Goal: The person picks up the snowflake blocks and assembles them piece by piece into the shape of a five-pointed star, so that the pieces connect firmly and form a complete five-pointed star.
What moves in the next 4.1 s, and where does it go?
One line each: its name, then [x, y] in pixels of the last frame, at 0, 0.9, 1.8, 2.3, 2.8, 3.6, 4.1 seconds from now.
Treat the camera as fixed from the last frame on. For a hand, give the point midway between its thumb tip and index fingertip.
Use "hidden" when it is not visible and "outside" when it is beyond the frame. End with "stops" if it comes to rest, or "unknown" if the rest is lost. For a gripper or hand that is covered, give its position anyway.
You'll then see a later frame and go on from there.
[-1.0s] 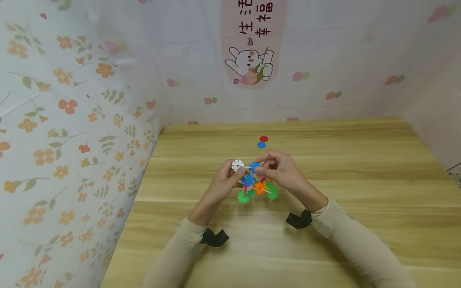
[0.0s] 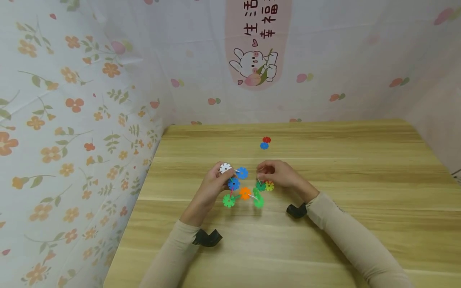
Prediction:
multicolored snowflake block star assembly: [236, 186] [238, 188] [242, 188] [244, 188] [245, 189] [248, 188] [256, 189]
green, pink and white snowflake block cluster: [261, 184] [265, 172] [264, 164] [263, 163] [261, 164] stops
green, white and orange snowflake block cluster: [253, 197] [253, 201] [261, 198] [262, 198] [263, 196] [267, 194] [277, 189]
left hand: [236, 171] [240, 172] [245, 176] [247, 177] [246, 176] stops
right hand: [260, 174] [262, 172] [261, 162] [263, 159] [263, 164] [258, 164] [262, 170]

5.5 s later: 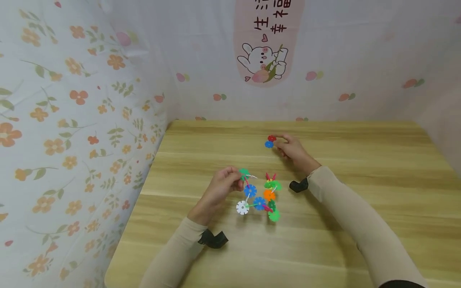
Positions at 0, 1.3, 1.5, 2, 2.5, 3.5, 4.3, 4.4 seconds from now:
multicolored snowflake block star assembly: [257, 198] [255, 198] [256, 197] [260, 196] [261, 195] [256, 195] [252, 188] [251, 190]
green, pink and white snowflake block cluster: [246, 175] [245, 175] [246, 174] [251, 174] [251, 174] [246, 173] [235, 173] [232, 176]
blue snowflake disc: [269, 145] [275, 163] [275, 165] [273, 175] [270, 177] [260, 178] [249, 172] [246, 175]
green, white and orange snowflake block cluster: [273, 190] [273, 189] [274, 189] [259, 190] stops
right hand: [276, 139] [278, 162] [279, 165] [276, 177] [273, 178] [266, 180] [256, 174] [255, 175]

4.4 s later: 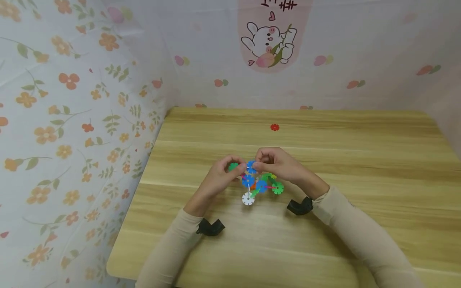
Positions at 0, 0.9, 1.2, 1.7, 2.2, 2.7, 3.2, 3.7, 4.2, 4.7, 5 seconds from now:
multicolored snowflake block star assembly: [255, 182] [251, 182] [249, 184] [253, 190] [257, 191] [259, 193] [260, 192] [262, 189] [264, 187] [263, 182] [266, 184]
green, pink and white snowflake block cluster: [236, 167] [233, 173] [229, 171] [233, 174] [237, 176] [241, 177] [242, 176] [243, 176] [245, 176] [242, 175] [244, 179]
blue snowflake disc: [251, 167] [242, 166] [242, 168] [247, 173] [253, 175] [256, 176] [258, 177] [259, 176] [259, 175] [256, 171] [260, 174]
yellow and pink snowflake block cluster: [273, 175] [273, 175] [273, 175] [274, 169] [279, 162] [276, 160] [272, 162] [273, 163] [272, 162] [266, 159] [266, 161]
left hand: [248, 165] [242, 166] [242, 167] [249, 176] [255, 177] [258, 179] [260, 178] stops
right hand: [259, 167] [282, 124] [272, 137] [275, 172] [280, 165] [274, 162] [270, 164] [270, 166] [269, 166] [265, 162] [267, 167]

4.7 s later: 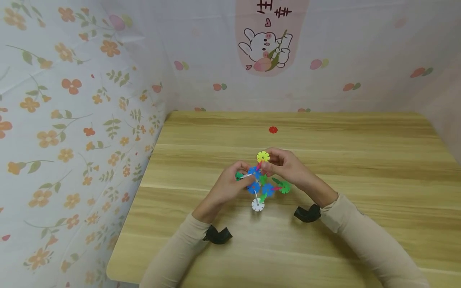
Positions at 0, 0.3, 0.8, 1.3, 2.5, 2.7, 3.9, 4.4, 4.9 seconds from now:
multicolored snowflake block star assembly: [261, 183] [264, 185] [263, 198] [260, 189] [262, 190] [263, 191] [266, 190] [266, 189] [265, 187]
green, pink and white snowflake block cluster: [241, 177] [242, 181] [247, 205] [245, 201] [248, 202] [248, 203] [251, 201] [252, 199] [251, 197]
blue snowflake disc: [254, 173] [258, 175] [255, 193] [250, 187] [251, 187] [252, 188] [255, 187] stops
yellow and pink snowflake block cluster: [263, 160] [263, 163] [254, 176] [245, 171] [247, 172] [247, 173] [252, 172] stops
red snowflake disc: [273, 130] [273, 130] [273, 130] [273, 130] [276, 142] [278, 142] [269, 174] stops
left hand: [257, 176] [260, 177] [257, 175] [246, 170] [246, 171] [247, 172] [250, 171] stops
right hand: [263, 164] [265, 169] [255, 174] [277, 125] [280, 143] [278, 142] [271, 172] stops

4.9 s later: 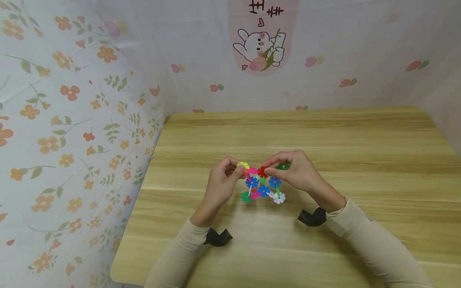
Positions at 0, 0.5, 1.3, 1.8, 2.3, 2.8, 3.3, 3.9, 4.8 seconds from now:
multicolored snowflake block star assembly: [262, 185] [263, 188] [254, 198] [241, 204] [241, 204] [247, 204] [249, 204] [256, 207] [255, 206]
green, pink and white snowflake block cluster: [249, 195] [250, 200] [242, 209] [228, 217] [228, 216] [233, 217] [236, 216] stops
blue snowflake disc: [251, 182] [253, 185] [245, 194] [231, 204] [231, 203] [237, 203] [239, 203] [244, 205] [244, 202]
yellow and pink snowflake block cluster: [246, 168] [246, 171] [236, 181] [223, 189] [223, 188] [229, 188] [231, 187] [237, 187] [238, 187]
red snowflake disc: [263, 172] [261, 173] [252, 182] [239, 191] [239, 190] [244, 190] [246, 190] [253, 191] [255, 191]
green, white and orange snowflake block cluster: [261, 181] [261, 181] [261, 181] [261, 181] [259, 176] [264, 173] [266, 166] [265, 174] [262, 177]
left hand: [247, 167] [247, 169] [249, 177] [239, 192] [238, 192] [243, 192] [246, 191] [252, 193] [254, 191]
right hand: [266, 171] [266, 168] [260, 179] [263, 164] [263, 180] [270, 173] [270, 166] [266, 165] [261, 183]

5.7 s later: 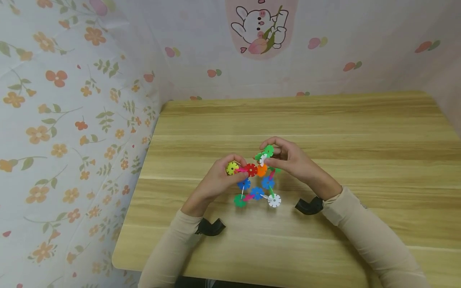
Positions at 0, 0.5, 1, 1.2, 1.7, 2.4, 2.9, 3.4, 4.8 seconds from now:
multicolored snowflake block star assembly: [255, 186] [255, 185] [254, 184] [254, 183] [253, 182] [255, 178] [254, 173] [261, 181] [261, 174]
green, pink and white snowflake block cluster: [242, 199] [242, 198] [242, 198] [241, 197] [239, 195] [246, 193] [246, 190] [253, 197] [253, 188]
blue snowflake disc: [244, 184] [243, 182] [244, 183] [243, 182] [243, 183] [246, 179] [244, 175] [248, 189] [247, 180]
red snowflake disc: [251, 170] [250, 169] [251, 170] [250, 168] [250, 168] [249, 163] [246, 159] [246, 173] hidden
green, white and orange snowflake block cluster: [264, 159] [269, 157] [267, 152] [264, 165] [263, 166] [264, 161] [256, 152] [256, 168] [249, 160]
left hand: [250, 171] [248, 170] [250, 170] [250, 170] [249, 171] [249, 167] [246, 162] [255, 175] [257, 168]
right hand: [266, 156] [271, 153] [270, 149] [267, 161] [267, 165] [259, 159] [265, 153] [266, 166] [274, 165]

